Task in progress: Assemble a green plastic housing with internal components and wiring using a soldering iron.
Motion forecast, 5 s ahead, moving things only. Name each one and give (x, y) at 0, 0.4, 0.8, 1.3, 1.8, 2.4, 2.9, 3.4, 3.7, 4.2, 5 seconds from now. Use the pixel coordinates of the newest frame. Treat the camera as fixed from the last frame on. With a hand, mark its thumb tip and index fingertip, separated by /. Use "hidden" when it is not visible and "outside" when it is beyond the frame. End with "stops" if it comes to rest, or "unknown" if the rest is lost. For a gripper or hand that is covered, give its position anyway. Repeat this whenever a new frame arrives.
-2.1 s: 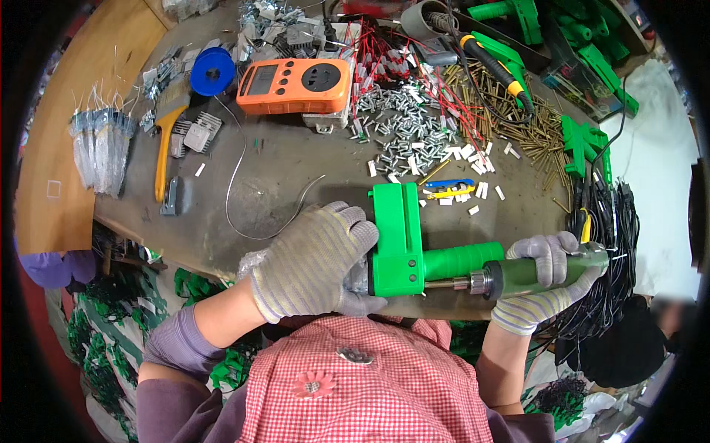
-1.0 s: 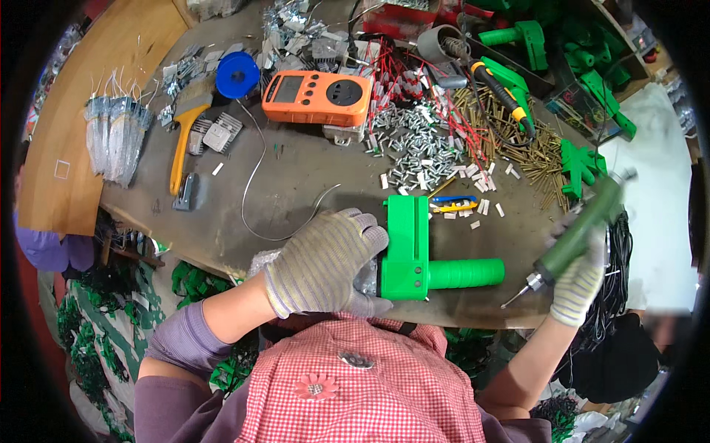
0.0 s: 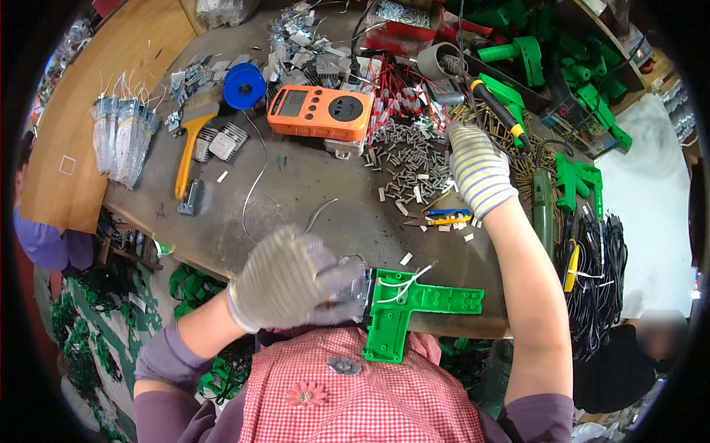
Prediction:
red lead wire: hidden hidden hidden (413, 183) (399, 182) (387, 197) (398, 196) (399, 184) (405, 179) (438, 247) (429, 313)
red lead wire: hidden hidden hidden hidden (470, 236) (469, 287) (462, 290) (446, 296) (430, 285) (432, 286) hidden
left hand: (351, 307)/(351, 271) (396, 103)/(387, 94) (395, 109)/(388, 97) (391, 230)/(380, 225) (387, 232)/(379, 222) (388, 237)/(384, 222) (385, 241)/(382, 226) (385, 235)/(383, 225) (415, 226)/(413, 221) (239, 164)/(257, 165) (415, 270)/(422, 258)
right hand: (456, 148)/(454, 137) (461, 153)/(462, 139) (457, 144)/(459, 138) (464, 166)/(465, 151) (454, 254)/(462, 246) (421, 307)/(430, 292) (419, 308)/(421, 292) (420, 296)/(424, 284) (425, 230)/(417, 229) (457, 271)/(462, 269) (414, 313)/(420, 304)

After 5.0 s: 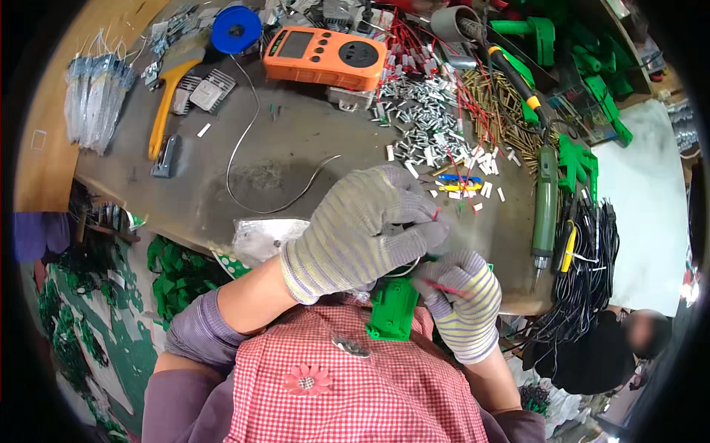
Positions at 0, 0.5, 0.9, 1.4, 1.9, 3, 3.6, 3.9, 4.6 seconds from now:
green housing with bubble-wrapped blade: (396, 290) (396, 290) (396, 290) (398, 270) (428, 282) (397, 261) (404, 270) (398, 276) (392, 290)
red lead wire: (444, 288) (437, 283) (442, 287) (449, 292) (457, 298) (436, 207) stops
red lead wire: hidden hidden hidden hidden (459, 327) (423, 212) (401, 225) (392, 223) (408, 223)
left hand: (428, 240)/(435, 227) (437, 247)/(447, 235) (425, 255)/(445, 249) (331, 286)/(357, 226) (361, 298)/(393, 267) (363, 274)/(382, 193) (401, 232)/(385, 221) (394, 241)/(379, 231) (411, 236)/(402, 222)
right hand: (418, 286)/(425, 276) (416, 280)/(417, 264) (411, 265)/(419, 252) (408, 272)/(425, 221) (422, 297)/(415, 258) (451, 259)/(478, 213) (445, 270)/(458, 260) (417, 259)/(429, 244) (429, 252)/(440, 244)

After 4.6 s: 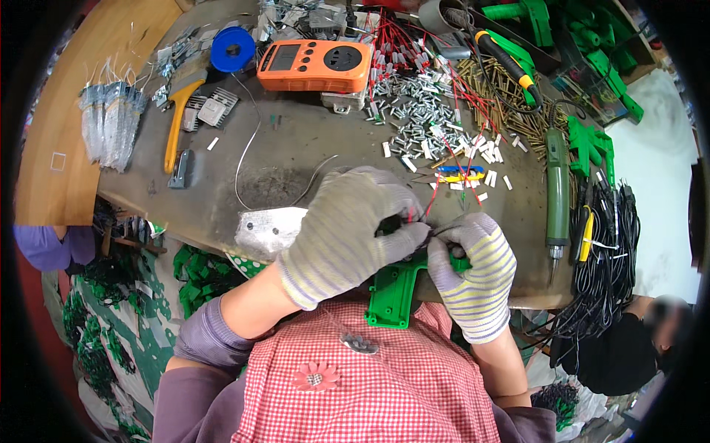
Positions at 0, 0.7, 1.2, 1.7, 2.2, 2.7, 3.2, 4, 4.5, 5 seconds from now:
left hand: (413, 230)/(403, 217) (388, 243)/(381, 240) (389, 227)/(382, 220) (362, 206)/(360, 189) (398, 231)/(408, 210) (402, 225)/(406, 207) (404, 224)/(397, 214) (415, 259)/(414, 241) (411, 258)/(414, 241) (413, 270)/(407, 251)
right hand: (435, 246)/(444, 238) (422, 232)/(426, 229) (404, 242)/(410, 233) (389, 239)/(399, 232) (393, 247)/(408, 231) (398, 251)/(410, 236) (430, 247)/(441, 230) (441, 255)/(443, 232) (438, 252)/(443, 234) (431, 266)/(439, 271)

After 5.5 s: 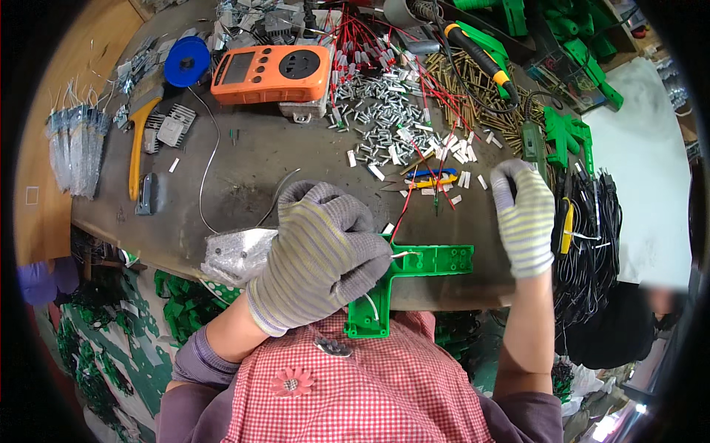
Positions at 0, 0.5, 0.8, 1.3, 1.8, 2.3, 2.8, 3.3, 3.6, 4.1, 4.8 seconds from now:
green housing with bubble-wrapped blade: (379, 284) (379, 284) (379, 284) (379, 284) (379, 284) (379, 284) (379, 284) (365, 269) (359, 273) (365, 285) (365, 285)
small white insulating sleeve: hidden hidden (434, 240) (409, 249) (393, 256) (394, 262) (376, 252) (376, 237) stops
bundled black power cord: hidden hidden hidden hidden hidden hidden (640, 264) (572, 185) (497, 173) (487, 168) (487, 170)
left hand: (378, 269)/(370, 255) (373, 256)/(375, 243) (374, 257)/(371, 245) (378, 264)/(372, 251) (370, 272)/(355, 257) (352, 261)/(348, 258) (358, 267)/(349, 249) (299, 289)/(303, 223) (301, 276)/(297, 221) (222, 164)/(218, 148) (286, 149)/(263, 111)
right hand: (498, 173)/(503, 173) (487, 177)/(489, 171) (434, 248)/(439, 227) (424, 253)/(425, 238) (398, 265)/(399, 250) (411, 261)/(414, 248) (642, 276)/(641, 277) (578, 149)/(566, 139) (549, 197)/(572, 164) (552, 264)/(561, 215) (435, 300)/(437, 288)

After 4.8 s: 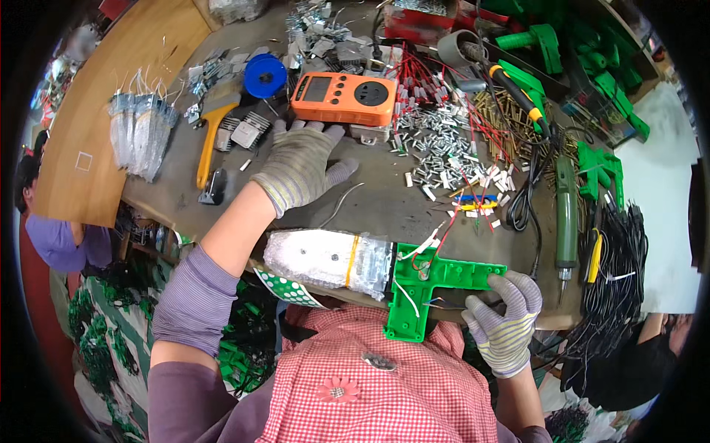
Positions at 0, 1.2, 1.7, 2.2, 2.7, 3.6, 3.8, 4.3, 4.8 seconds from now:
red lead wire: (442, 239) (442, 239) (442, 239) (442, 239) (442, 239) (442, 239) (442, 239) (442, 239) (426, 279)
bundled black power cord: (525, 199) (528, 198) (529, 198) (529, 199) (529, 202) (531, 201) (529, 201) (537, 208) (525, 202)
left hand: (349, 167)/(331, 132) (368, 187)/(360, 181) (419, 239)/(413, 220) (419, 252)/(416, 236) (436, 274)/(439, 257) (438, 259)/(474, 208) (426, 254)/(462, 208) (384, 319)/(395, 289) (416, 287)/(418, 272)
right hand: (469, 318)/(472, 305) (450, 249)/(460, 236) (458, 260)/(475, 249) (459, 274)/(470, 259) (452, 274)/(459, 261) (441, 291)/(447, 272) (455, 286)/(459, 270) (445, 234)/(450, 226) (411, 294)/(424, 286)

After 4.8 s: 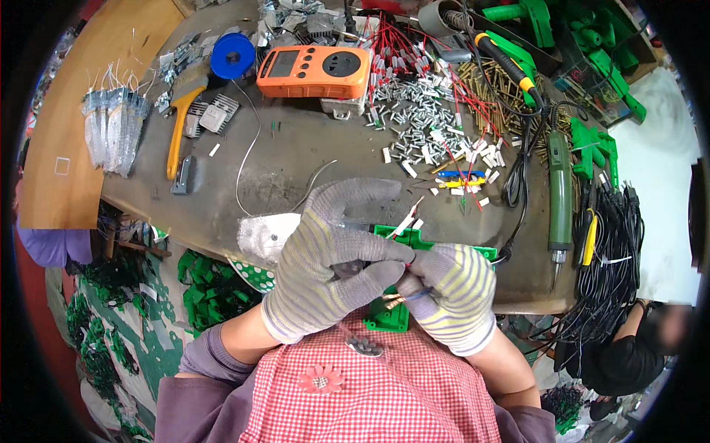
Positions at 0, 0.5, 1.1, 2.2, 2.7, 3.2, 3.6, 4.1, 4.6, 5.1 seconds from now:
red lead wire: (408, 266) (391, 260) hidden (412, 264) hidden hidden hidden (393, 272) (400, 279) (406, 285)
small white insulating sleeve: (404, 225) (404, 225) (404, 225) (404, 225) (404, 225) (404, 225) (404, 225) (404, 225) (404, 225) (412, 210)
bundled black power cord: (517, 179) (511, 182) (503, 178) (507, 181) (506, 183) (506, 186) (502, 184) (498, 183) (504, 186) (515, 188)
left hand: (397, 274)/(399, 258) (377, 271)/(380, 248) (395, 272)/(396, 257) (413, 275)/(408, 258) (421, 282)/(419, 269) (418, 278)/(412, 266) (403, 275)/(399, 265) (404, 282)/(403, 257) (406, 288)/(393, 276) (417, 224)/(419, 158)
right hand: (393, 281)/(407, 272) (387, 281)/(399, 267) (404, 286)/(418, 269) (437, 275)/(444, 267) (442, 281)/(452, 277) (433, 295)/(441, 291) (439, 281)/(444, 269) (432, 285)/(445, 276) (423, 292)/(434, 284) (458, 286)/(466, 276)

